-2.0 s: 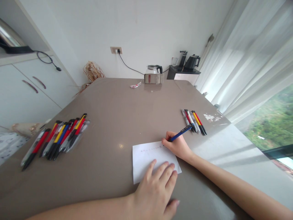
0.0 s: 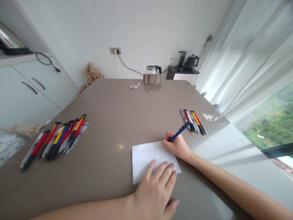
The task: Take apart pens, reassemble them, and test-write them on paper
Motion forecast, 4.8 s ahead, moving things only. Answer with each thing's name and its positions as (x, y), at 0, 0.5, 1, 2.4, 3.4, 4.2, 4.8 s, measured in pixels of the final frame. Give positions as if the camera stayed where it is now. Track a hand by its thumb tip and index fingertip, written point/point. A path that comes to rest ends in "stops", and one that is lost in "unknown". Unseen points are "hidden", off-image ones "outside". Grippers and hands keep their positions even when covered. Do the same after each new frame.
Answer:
blue pen: (179, 132) (179, 131) (180, 131) (173, 130) (181, 113) (181, 117) (181, 117)
left hand: (179, 205)/(179, 174) (179, 205)/(179, 174) (178, 205)/(180, 174) (179, 204)/(180, 175) (178, 203)/(180, 175) (180, 209)/(179, 175) (90, 120)/(82, 124)
right hand: (167, 142)/(171, 144) (167, 141)/(172, 143) (166, 139)/(171, 142) (179, 125)/(177, 119) (181, 126)/(181, 127) (172, 129)/(174, 133) (171, 130)/(171, 129)

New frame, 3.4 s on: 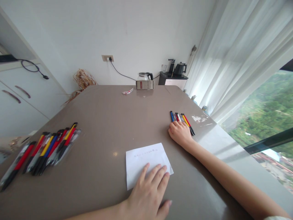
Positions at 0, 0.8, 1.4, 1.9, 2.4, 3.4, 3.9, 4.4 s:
red pen barrel: (69, 137) (69, 137) (69, 137) (77, 128) (85, 119) (148, 124) (149, 129) (148, 129)
left hand: (171, 203)/(172, 175) (172, 208)/(171, 176) (82, 128)/(73, 133) unknown
right hand: (172, 129)/(172, 129) (164, 132)/(166, 135) (163, 133)/(164, 132) (164, 133)/(164, 132) (163, 133)/(164, 132) (162, 118)/(161, 127) (156, 123)/(154, 134) (155, 124)/(150, 133)

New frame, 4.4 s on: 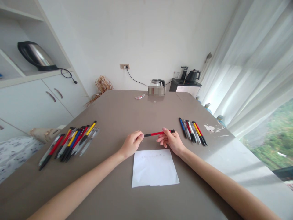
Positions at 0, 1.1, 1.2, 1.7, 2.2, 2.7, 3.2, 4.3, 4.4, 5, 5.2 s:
red pen barrel: (157, 133) (157, 133) (157, 133) (160, 132) (158, 133) (160, 132) (160, 131) (160, 131) (161, 131) (163, 128) (165, 127)
black pen grip section: hidden hidden hidden hidden hidden hidden hidden (143, 131) (140, 130) (134, 128) (133, 127)
thin ink refill: hidden hidden hidden hidden hidden hidden hidden (151, 131) (150, 131) (146, 128) (145, 128)
left hand: (144, 135)/(141, 142) (143, 135)/(144, 138) (142, 135)/(143, 140) (146, 138)/(145, 135) (143, 135)/(142, 144) (144, 136)/(143, 136) (144, 136)/(145, 136) (137, 130)/(138, 131) (134, 128)/(135, 129) (129, 126)/(130, 128) (128, 126)/(129, 127)
right hand: (164, 129)/(159, 138) (165, 129)/(162, 139) (165, 130)/(162, 140) (168, 127)/(163, 137) (166, 128)/(162, 138) (168, 127)/(163, 137) (168, 127)/(163, 136) (169, 127)/(164, 136) (169, 127)/(164, 136) (172, 125)/(162, 127) (174, 124)/(164, 126)

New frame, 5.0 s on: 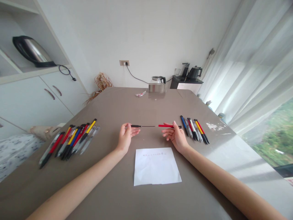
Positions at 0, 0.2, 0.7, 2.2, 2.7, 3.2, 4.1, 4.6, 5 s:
red pen barrel: (166, 126) (167, 125) (164, 128) (166, 138) stops
black pen grip section: (136, 126) (134, 125) (135, 127) (138, 129) (141, 122) (139, 121) (143, 132) (143, 132) hidden
thin ink refill: (148, 126) (147, 126) (149, 129) (149, 136) (151, 129) (149, 124) (150, 126) (153, 133) (154, 135)
left hand: (130, 124)/(131, 126) (129, 124)/(130, 125) (131, 124)/(131, 125) (133, 125)/(134, 126) (139, 119)/(140, 119) (136, 117)/(138, 117) (145, 124)/(145, 126) (144, 123)/(143, 126) (146, 129)/(144, 131)
right hand: (174, 123)/(164, 125) (177, 122)/(166, 124) (171, 136)/(162, 131) (158, 125)/(156, 126) (148, 126)/(149, 129) (153, 126)/(152, 126) (152, 126)/(153, 129) (150, 130)/(150, 134) (151, 128)/(154, 131)

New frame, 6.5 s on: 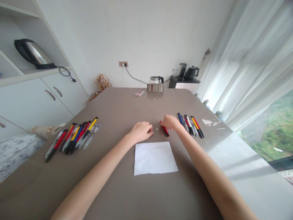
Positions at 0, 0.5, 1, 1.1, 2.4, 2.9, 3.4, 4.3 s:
red pen barrel: (165, 130) (164, 125) (162, 121) (162, 121) (153, 112) (153, 111) (153, 111) (155, 112)
left hand: (154, 132)/(150, 133) (151, 129)/(148, 131) (150, 127)/(149, 127) (150, 127)/(149, 128) (152, 120)/(153, 120) (153, 118)/(153, 121) (154, 118)/(153, 121) (154, 123)/(155, 123)
right hand: (163, 125)/(166, 127) (162, 121)/(165, 125) (161, 118)/(163, 121) (161, 118)/(163, 121) (152, 114)/(153, 116) (152, 113)/(153, 117) stops

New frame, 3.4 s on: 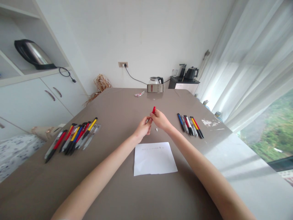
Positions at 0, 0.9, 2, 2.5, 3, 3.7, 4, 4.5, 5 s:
red pen barrel: (153, 112) (155, 113) (149, 115) (147, 114) (146, 116) (144, 115) (142, 116) (146, 128) (147, 134)
black pen clicker cap: hidden (148, 122) (136, 114) (135, 112) (136, 112) (136, 112) (135, 111) (142, 121) (144, 124)
left hand: (154, 118)/(153, 121) (153, 123)/(154, 123) (142, 114)/(144, 113) (142, 110)/(143, 108) (144, 111)/(144, 108) (142, 109)/(141, 108) (141, 109)/(140, 108) (149, 120)/(147, 119) (150, 125)/(149, 124)
right hand: (152, 114)/(153, 117) (153, 113)/(154, 116) (156, 115)/(155, 116) (153, 118)/(151, 118) (149, 120)/(147, 122) (150, 121)/(149, 122) (150, 122)/(149, 123) (154, 127)/(151, 127) (154, 129)/(151, 130)

